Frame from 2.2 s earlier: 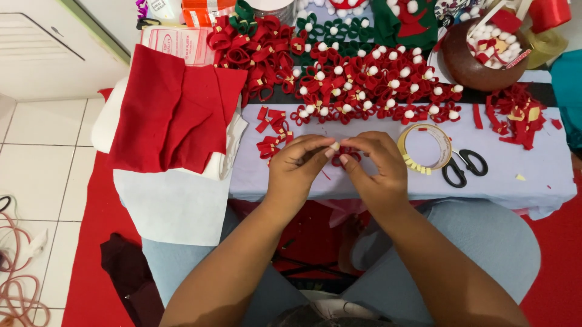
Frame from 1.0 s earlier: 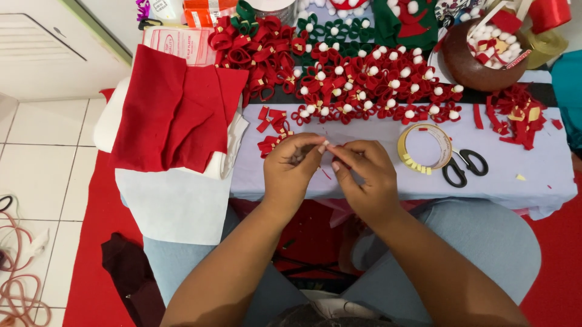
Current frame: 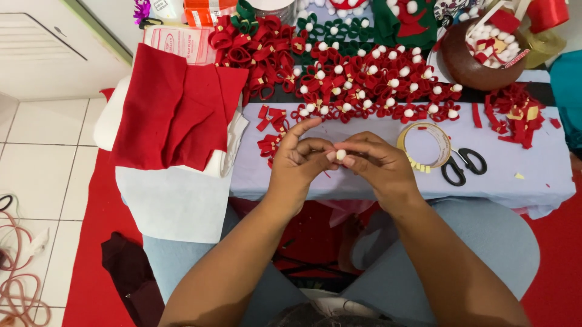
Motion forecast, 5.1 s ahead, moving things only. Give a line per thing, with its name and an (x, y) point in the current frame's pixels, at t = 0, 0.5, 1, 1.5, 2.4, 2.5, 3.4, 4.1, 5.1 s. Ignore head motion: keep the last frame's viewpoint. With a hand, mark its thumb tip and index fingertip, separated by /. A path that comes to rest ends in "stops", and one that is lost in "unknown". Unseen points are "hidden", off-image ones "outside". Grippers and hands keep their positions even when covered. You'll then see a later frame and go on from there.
white pom-pom: (341, 155) (342, 155) (345, 153) (358, 142) (345, 154) (346, 155) (349, 151) (345, 150) (343, 151)
left hand: (333, 154)/(319, 120) (334, 154)/(320, 125) (336, 154)/(329, 130) (332, 150)/(332, 138) (340, 153)/(340, 143) (341, 153)/(342, 144) (328, 164)/(333, 154) (327, 165)/(330, 158) (329, 163)/(328, 157)
right hand: (344, 159)/(340, 147) (342, 163)/(339, 147) (348, 153)/(343, 150) (363, 144)/(357, 135) (349, 152)/(349, 146) (349, 152)/(349, 149) (353, 150)/(356, 148) (349, 151)/(353, 147) (347, 151)/(350, 148)

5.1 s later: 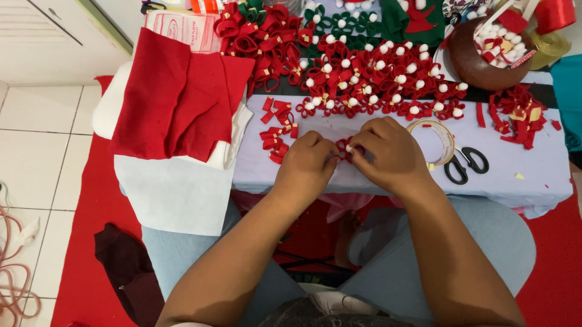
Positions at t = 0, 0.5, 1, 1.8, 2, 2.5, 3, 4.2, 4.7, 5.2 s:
white pom-pom: (349, 148) (349, 147) (350, 148) (350, 149) (350, 149) (350, 149) (350, 149) (349, 148) (349, 146) (332, 127)
red felt flower: (345, 150) (345, 150) (345, 150) (345, 150) (345, 150) (345, 150) (345, 150) (347, 150) (347, 148) (332, 130)
left hand: (335, 159)/(334, 153) (335, 159)/(334, 153) (331, 156)/(335, 150) (330, 158)/(341, 134) (331, 158)/(340, 131) (333, 166)/(342, 124) (332, 158)/(342, 120) (344, 166)/(343, 120) (341, 163)/(342, 121) (326, 145)/(328, 103)
right hand: (353, 148)/(355, 145) (352, 146)/(355, 143) (355, 151)/(360, 142) (368, 157)/(356, 132) (366, 157)/(350, 128) (363, 161)/(351, 127) (364, 159)/(352, 128) (361, 162)/(350, 128) (361, 160)/(350, 127) (344, 144)/(338, 107)

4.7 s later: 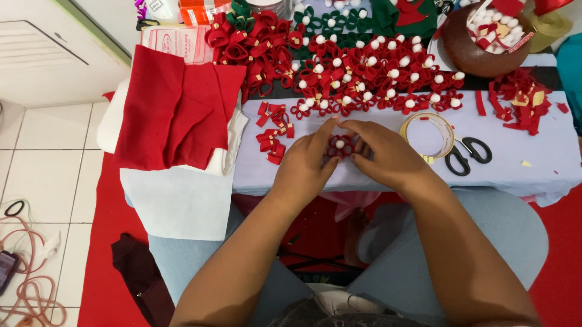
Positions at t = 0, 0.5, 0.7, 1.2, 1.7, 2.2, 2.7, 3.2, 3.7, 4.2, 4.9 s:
white pom-pom: (340, 144) (322, 127) stops
red felt flower: (340, 146) (323, 130) stops
red felt loop: hidden hidden hidden (315, 151) (315, 151) (315, 151) (315, 153) (309, 170) (312, 173) (294, 224) (340, 164)
red felt loop: hidden hidden hidden hidden (294, 157) (294, 157) (294, 157) (294, 157) (294, 157) (294, 157) (323, 165)
left hand: (336, 162)/(334, 120) (320, 145)/(318, 103) (314, 142)/(310, 100) (305, 142)/(303, 100) (262, 120)/(270, 105) (285, 125)/(287, 115) (286, 123)/(292, 106) (287, 122)/(293, 108) (294, 125)/(295, 109) (292, 127)/(294, 112) (328, 149)/(342, 142)
right hand: (356, 157)/(343, 126) (338, 143)/(328, 107) (331, 139)/(321, 103) (343, 139)/(336, 105) (347, 144)/(345, 134) (345, 149)/(342, 143) (311, 158)/(322, 148) (313, 173)/(315, 173) (321, 180)/(321, 176) (305, 222)/(303, 221) (343, 167)/(349, 165)

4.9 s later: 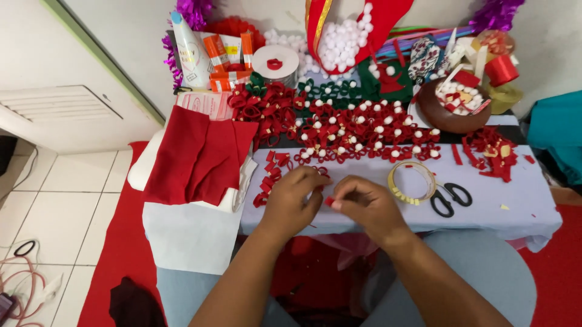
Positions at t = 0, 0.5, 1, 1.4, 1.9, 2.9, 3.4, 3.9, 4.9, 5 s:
red felt loop: (330, 202) (415, 183) (389, 179) (353, 183) (348, 194) (339, 195) (346, 201) (352, 201) (337, 206) (337, 206)
red felt loop: (316, 202) (335, 207) (340, 210) (333, 199) (335, 195) (331, 190) (336, 196) stops
left hand: (319, 188)/(330, 182) (331, 206)/(338, 202) (339, 210)/(345, 207) (332, 198)/(337, 197) (338, 195)/(339, 173) (331, 194)/(336, 184) (334, 198)/(338, 187) (331, 198)/(339, 189) (300, 185)/(301, 180) (302, 185)/(300, 181)
right hand: (332, 204)/(337, 202) (415, 189)/(419, 184) (389, 183)/(389, 181) (354, 181)/(355, 178) (350, 182)/(349, 183) (341, 201)/(340, 180) (342, 202)/(344, 194) (350, 196)/(351, 196) (351, 193)/(348, 181) (359, 186)/(358, 179)

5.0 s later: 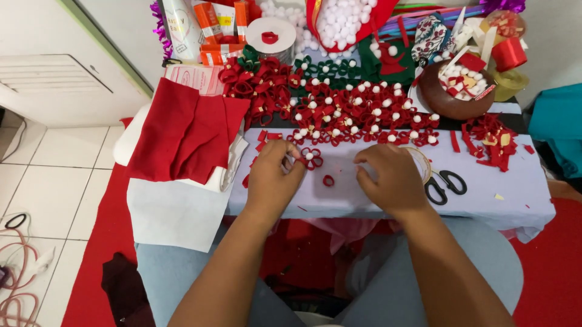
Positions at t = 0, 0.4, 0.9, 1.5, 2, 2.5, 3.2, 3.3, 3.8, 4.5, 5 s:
red felt loop: (331, 177) (331, 176) (341, 184) (337, 186) (340, 192) (347, 201) (349, 190) (354, 189) (341, 189) (336, 182) (333, 179)
left hand: (299, 165)/(297, 161) (328, 178)/(322, 177) (338, 182)/(335, 180) (336, 186)/(340, 178) (338, 191)/(342, 182) (342, 200)/(349, 195) (333, 196)/(334, 190) (334, 199)/(334, 195) (347, 206)/(341, 183) (332, 183)/(335, 174) (328, 177)/(334, 169)
right hand: (357, 169)/(356, 162) (337, 186)/(335, 172) (342, 192)/(339, 178) (348, 185)/(343, 177) (347, 184)/(340, 177) (351, 198)/(343, 179) (357, 189)/(351, 178) (360, 189)/(356, 179) (351, 184)/(350, 173) (345, 183)/(342, 174) (338, 187)/(334, 177)

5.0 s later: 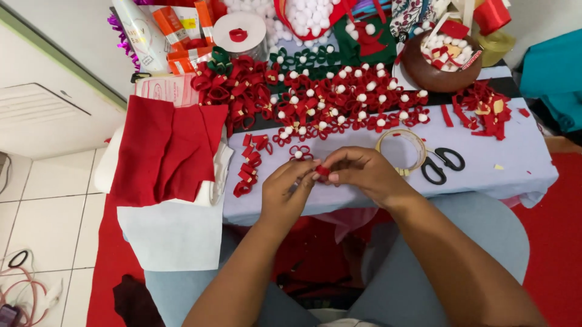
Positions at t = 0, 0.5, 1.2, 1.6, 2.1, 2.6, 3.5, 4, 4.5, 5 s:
red felt loop: (322, 171) (336, 161) (333, 173) (332, 176) (330, 174) stops
left hand: (316, 171)/(320, 161) (311, 177)/(320, 170) (313, 182)/(320, 168) (313, 183)/(315, 172) (309, 184)/(311, 174) (305, 186)/(308, 172) (308, 186)/(311, 170) stops
right hand: (329, 179)/(323, 168) (341, 165)/(339, 161) (353, 173)/(342, 164) (341, 185)/(324, 168) (328, 181)/(315, 161) (327, 179)/(318, 152) (340, 181)/(326, 150) (338, 177)/(317, 147) (336, 178)/(314, 148) (334, 177)/(312, 148)

